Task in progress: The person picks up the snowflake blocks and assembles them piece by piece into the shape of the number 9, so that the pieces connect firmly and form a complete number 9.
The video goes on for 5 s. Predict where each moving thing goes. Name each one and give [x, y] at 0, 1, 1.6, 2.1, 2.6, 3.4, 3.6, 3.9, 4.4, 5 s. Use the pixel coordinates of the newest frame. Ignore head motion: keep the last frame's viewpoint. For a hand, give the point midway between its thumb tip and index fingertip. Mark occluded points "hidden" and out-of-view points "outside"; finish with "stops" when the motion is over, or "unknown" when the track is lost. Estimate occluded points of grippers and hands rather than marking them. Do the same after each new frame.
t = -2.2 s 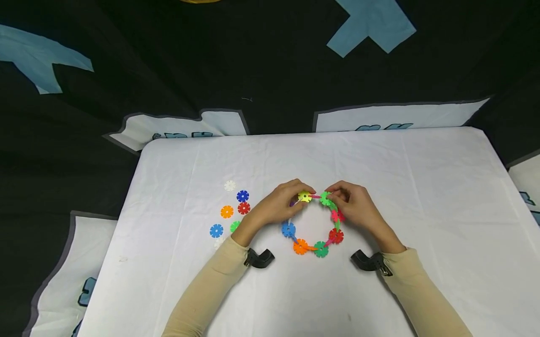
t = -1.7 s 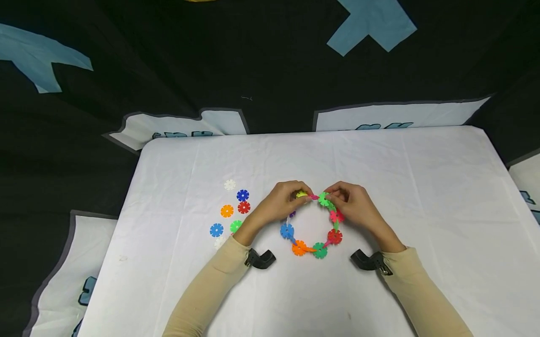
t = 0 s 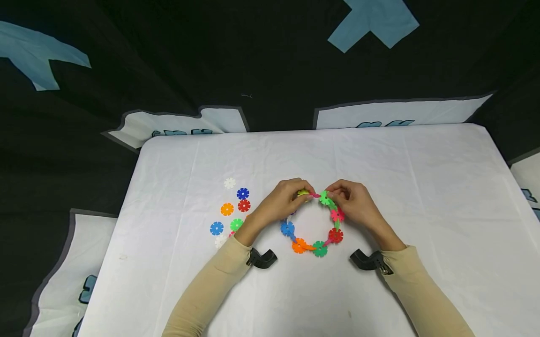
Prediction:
ring of multicolored snowflake blocks: [312, 222] [310, 224] [310, 223] [313, 224] [312, 221] [315, 212] [314, 212] [313, 205] [313, 201] [314, 195]
left hand: [306, 196] [304, 197] [305, 197] [308, 198] [304, 194] [297, 206] [297, 205] [294, 195] [293, 198] [291, 190]

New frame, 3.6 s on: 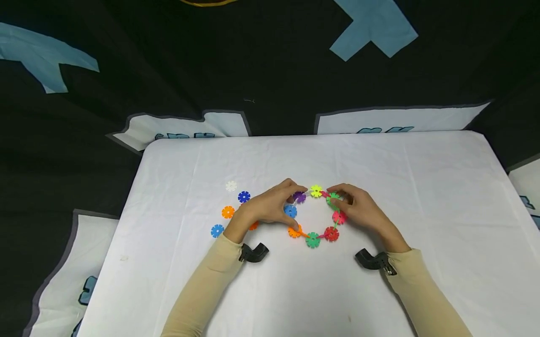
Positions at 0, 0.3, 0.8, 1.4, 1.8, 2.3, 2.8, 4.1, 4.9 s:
ring of multicolored snowflake blocks: [315, 215] [314, 208] [314, 204] [315, 198] [312, 194] stops
dark blue snowflake block: [244, 197] [244, 197] [244, 197] [244, 197] [244, 197] [244, 197] [244, 197] [244, 197] [259, 184]
red snowflake block: [245, 208] [245, 208] [245, 208] [245, 208] [245, 208] [245, 208] [245, 208] [245, 208] [261, 193]
orange snowflake block: [228, 213] [228, 213] [228, 213] [228, 213] [228, 213] [228, 213] [228, 213] [232, 208] [249, 192]
green snowflake block: hidden hidden hidden hidden hidden hidden hidden [235, 217] [254, 204]
pink snowflake block: hidden hidden hidden hidden hidden hidden hidden [237, 225] [251, 208]
orange snowflake block: [254, 226] [254, 226] [254, 226] [254, 226] [254, 226] [254, 226] [254, 226] [244, 227] [263, 208]
left hand: [298, 209] [295, 199] [293, 201] [292, 194] [293, 194] [291, 189] [293, 193] [238, 207] [260, 205]
right hand: [323, 196] [324, 201] [328, 201] [327, 201] [324, 200] [325, 200] [327, 192] [309, 202] [310, 217]

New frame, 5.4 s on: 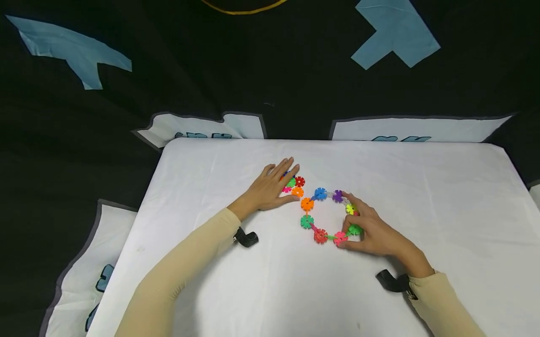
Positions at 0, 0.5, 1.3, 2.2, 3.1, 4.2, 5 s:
ring of multicolored snowflake blocks: [330, 215] [328, 232] [317, 238] [299, 235] [302, 230] [301, 238] [301, 237]
dark blue snowflake block: [287, 174] [307, 172] [310, 169] stops
red snowflake block: [300, 182] [318, 177] [320, 177] [333, 175] stops
orange snowflake block: [280, 183] [295, 174] [298, 172] [303, 172] stops
light blue snowflake block: [231, 228] [231, 228] hidden [307, 194] stops
green snowflake block: [291, 183] [308, 177] [310, 175] [328, 175] stops
pink snowflake block: [287, 189] [303, 183] [308, 181] [321, 181] stops
orange snowflake block: [297, 192] [338, 185] stops
left hand: [292, 182] [288, 176] [303, 178] [293, 208] [309, 208] [309, 217] [309, 218]
right hand: [335, 242] [337, 259] [328, 263] [323, 199] [325, 207] [321, 217] [321, 218]

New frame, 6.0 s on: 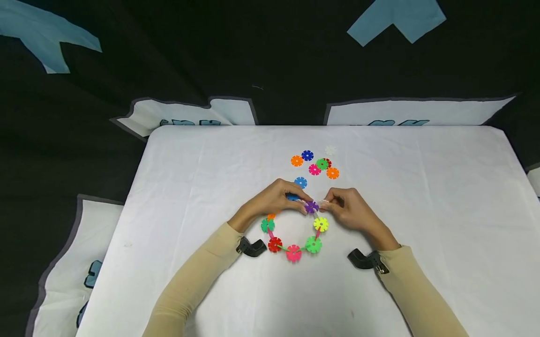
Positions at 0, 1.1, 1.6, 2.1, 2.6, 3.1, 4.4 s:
ring of multicolored snowflake blocks: [294, 227] [275, 226] [262, 223] [263, 223] [263, 221] [271, 214] [272, 211]
dark blue snowflake block: [307, 155] [307, 155] [309, 155] [323, 156] [336, 159] hidden [348, 170]
red snowflake block: [328, 163] [328, 163] hidden hidden hidden [336, 174] hidden
orange snowflake block: [297, 161] [297, 161] [297, 161] [297, 161] [312, 162] [327, 169] [330, 169]
light blue snowflake block: [300, 183] [300, 183] [300, 184] [310, 184] [324, 181] [338, 188] hidden
green snowflake block: [322, 164] [322, 164] [329, 164] [335, 165] [342, 165] hidden [355, 178]
pink snowflake block: [315, 169] [315, 169] [315, 169] [315, 170] [319, 175] [328, 179] [326, 190]
white snowflake block: [331, 151] [331, 151] [336, 152] [341, 152] [347, 153] [352, 152] [352, 152]
white snowflake block: [322, 205] [307, 211] [296, 213] [299, 212] [299, 212] [307, 205] [307, 200]
left hand: [302, 206] [278, 204] [269, 202] [272, 201] [272, 200] [278, 193] [297, 201]
right hand: [315, 207] [302, 205] [290, 178] [302, 178] [304, 176] [325, 191] [318, 190]

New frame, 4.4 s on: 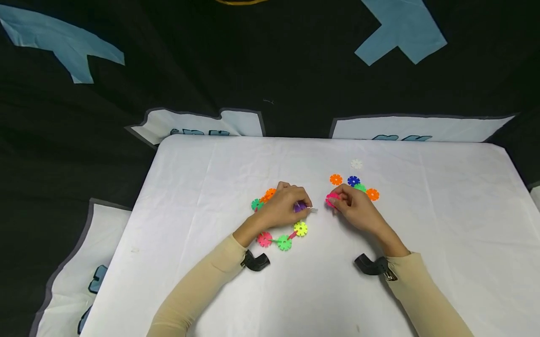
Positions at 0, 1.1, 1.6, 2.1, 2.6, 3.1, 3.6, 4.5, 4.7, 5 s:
light blue snowflake block: hidden hidden hidden hidden [338, 202] [339, 201] [340, 205] [329, 206] stops
pink snowflake block: [332, 199] [323, 205] [322, 207] [319, 205] stops
right hand: [323, 200] [314, 203] [314, 205] [312, 203] [333, 201] [333, 201] [334, 206] [324, 211] stops

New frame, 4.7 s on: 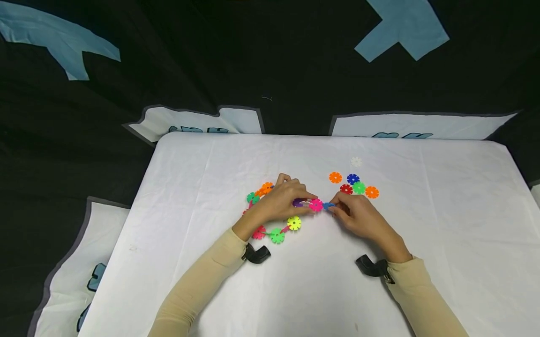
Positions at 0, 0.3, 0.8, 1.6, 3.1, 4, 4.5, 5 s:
red snowflake block: [346, 189] [346, 189] [346, 189] [347, 192] [337, 197] [333, 200] [329, 200] [326, 200]
light blue snowflake block: [328, 205] [327, 204] [325, 205] [325, 203] [325, 198] [323, 200] [320, 199] [317, 199]
right hand: [322, 210] [320, 211] [318, 209] [341, 194] [330, 194] [327, 196] [323, 197] [335, 180]

